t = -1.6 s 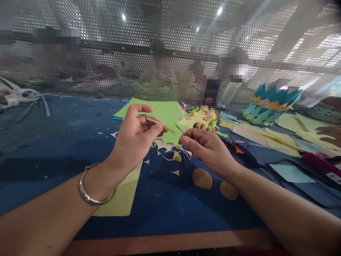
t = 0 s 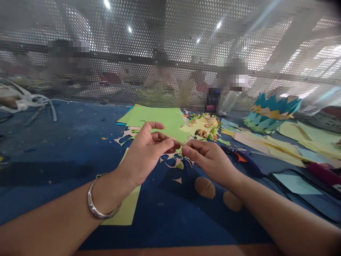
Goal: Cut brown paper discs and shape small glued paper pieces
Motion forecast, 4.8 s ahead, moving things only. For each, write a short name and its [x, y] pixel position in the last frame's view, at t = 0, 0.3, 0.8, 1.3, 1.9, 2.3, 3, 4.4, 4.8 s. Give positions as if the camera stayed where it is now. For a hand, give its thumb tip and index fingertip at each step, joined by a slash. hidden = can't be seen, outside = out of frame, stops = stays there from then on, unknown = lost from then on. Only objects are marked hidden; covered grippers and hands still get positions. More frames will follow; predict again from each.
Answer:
left hand: [177, 138]/[165, 128] [177, 139]/[164, 128] [180, 140]/[163, 128] [179, 141]/[163, 130] [178, 138]/[163, 128] [177, 135]/[165, 129] [178, 136]/[166, 131] [179, 142]/[168, 131] [181, 144]/[169, 133]
right hand: [181, 148]/[186, 159] [181, 147]/[185, 158] [181, 147]/[187, 159] [182, 148]/[191, 160] [183, 147]/[193, 160] [183, 147]/[193, 160] [182, 147]/[196, 160] [181, 147]/[198, 159] [181, 148]/[194, 160]

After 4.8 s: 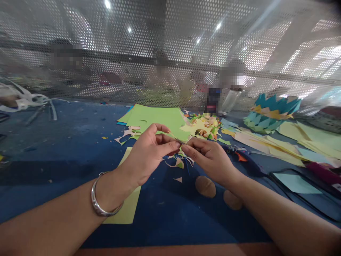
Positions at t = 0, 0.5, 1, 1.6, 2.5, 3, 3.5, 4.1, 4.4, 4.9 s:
left hand: [182, 143]/[169, 132] [183, 143]/[173, 133] [177, 133]/[172, 133] [178, 131]/[172, 136] [179, 133]/[172, 139] [179, 133]/[174, 140] stops

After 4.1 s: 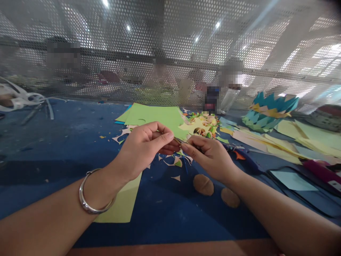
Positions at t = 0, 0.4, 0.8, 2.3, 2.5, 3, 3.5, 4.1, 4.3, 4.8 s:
small metal thread snips: [182, 142] [183, 141] [182, 141] [182, 141] [182, 141] [183, 141] [184, 141] [185, 139] [187, 136] [199, 133]
thin yellow paper strip: [172, 136] [172, 135] [172, 136] [172, 135] [173, 138] [176, 142] [176, 143] [178, 144] [174, 148] [164, 139]
left hand: [179, 133]/[174, 139] [178, 132]/[174, 138] [178, 132]/[173, 138] [178, 132]/[174, 138] [180, 136]/[175, 140] [181, 138]/[176, 142] [178, 136]/[172, 135] [181, 140]/[173, 132] [177, 142]/[169, 129] [167, 137]/[159, 117]
right hand: [181, 145]/[197, 157] [182, 145]/[198, 157] [181, 145]/[194, 157] [181, 144]/[196, 157] [182, 144]/[195, 157] [181, 144]/[194, 156] [180, 146]/[192, 155] [181, 143]/[187, 153] [184, 139]/[188, 150] [188, 137]/[191, 142]

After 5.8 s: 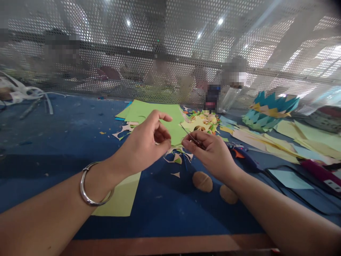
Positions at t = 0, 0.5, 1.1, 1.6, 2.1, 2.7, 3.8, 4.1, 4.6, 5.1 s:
small metal thread snips: [192, 138] [204, 126] [204, 127] [201, 127] [201, 128] stops
thin yellow paper strip: [176, 145] [173, 135] [193, 155] [206, 198] [196, 168] [185, 136] [186, 142] [187, 142] [185, 146] [186, 138]
thin yellow paper strip: hidden hidden [208, 208] [208, 208] [224, 201] [187, 137] [187, 144] [187, 143] [186, 147] hidden
left hand: [171, 143]/[172, 123] [186, 144]/[184, 140] [197, 160]/[191, 169] [215, 210]/[215, 197] [216, 202]/[212, 205] [188, 128]/[182, 137] [190, 134]/[186, 143] [190, 135]/[188, 148] [192, 139]/[190, 149] [189, 139]/[188, 145]
right hand: [182, 141]/[185, 147] [191, 130]/[194, 136] [191, 133]/[194, 138] [189, 131]/[193, 137] [190, 132]/[193, 139] [191, 130]/[191, 141] [190, 134]/[193, 143] [189, 134]/[192, 143] [189, 134]/[191, 143] [186, 137]/[189, 141]

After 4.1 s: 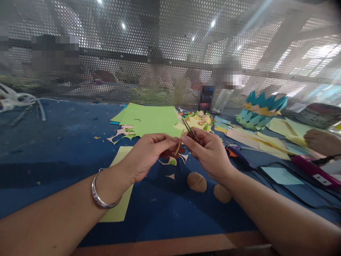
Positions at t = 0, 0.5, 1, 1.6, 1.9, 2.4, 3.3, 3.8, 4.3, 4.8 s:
small metal thread snips: [191, 132] [190, 132] [190, 132] [190, 132] [190, 131] [190, 133] [178, 137] [176, 137] stops
thin yellow paper strip: [179, 144] [178, 149] [178, 141] [178, 145] [179, 143] [178, 142] [159, 117] stops
thin yellow paper strip: [178, 146] [177, 150] hidden hidden hidden hidden [156, 116] stops
left hand: [182, 138]/[181, 150] [184, 142]/[182, 151] [181, 141]/[181, 147] [183, 144]/[184, 149] [181, 143]/[182, 148] [181, 146]/[181, 150] [164, 120]/[164, 123] [165, 120]/[165, 123] stops
right hand: [181, 136]/[185, 145] [180, 137]/[184, 145] [178, 140]/[182, 143] [178, 140]/[183, 145] [179, 138]/[184, 144] [178, 139]/[183, 144] [177, 138]/[179, 151] [176, 141]/[180, 154] stops

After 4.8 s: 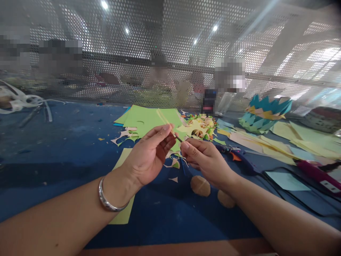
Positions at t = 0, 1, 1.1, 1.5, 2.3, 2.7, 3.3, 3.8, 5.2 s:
small metal thread snips: [180, 140] [180, 139] [179, 139] [179, 139] [180, 139] [193, 150] [197, 155] [196, 157] hidden
thin yellow paper strip: [166, 120] [166, 120] [165, 120] [165, 120] [165, 119] [172, 126] [171, 167] [177, 170] [177, 171]
thin yellow paper strip: [163, 119] [163, 119] [163, 119] [163, 120] [163, 118] [170, 125] [177, 186] stops
left hand: [171, 125]/[169, 128] [172, 125]/[170, 128] [172, 125]/[171, 128] [172, 126]/[170, 128] [170, 123]/[169, 128] [174, 131]/[170, 140] [172, 171]/[160, 178] [179, 165]/[169, 168] [187, 145]/[179, 142]
right hand: [181, 142]/[187, 158] [181, 142]/[188, 158] [181, 142]/[188, 158] [181, 142]/[188, 159] [181, 142]/[188, 158] [184, 153]/[195, 158] [192, 156]/[203, 162] [192, 158]/[203, 161] [183, 152]/[184, 152]

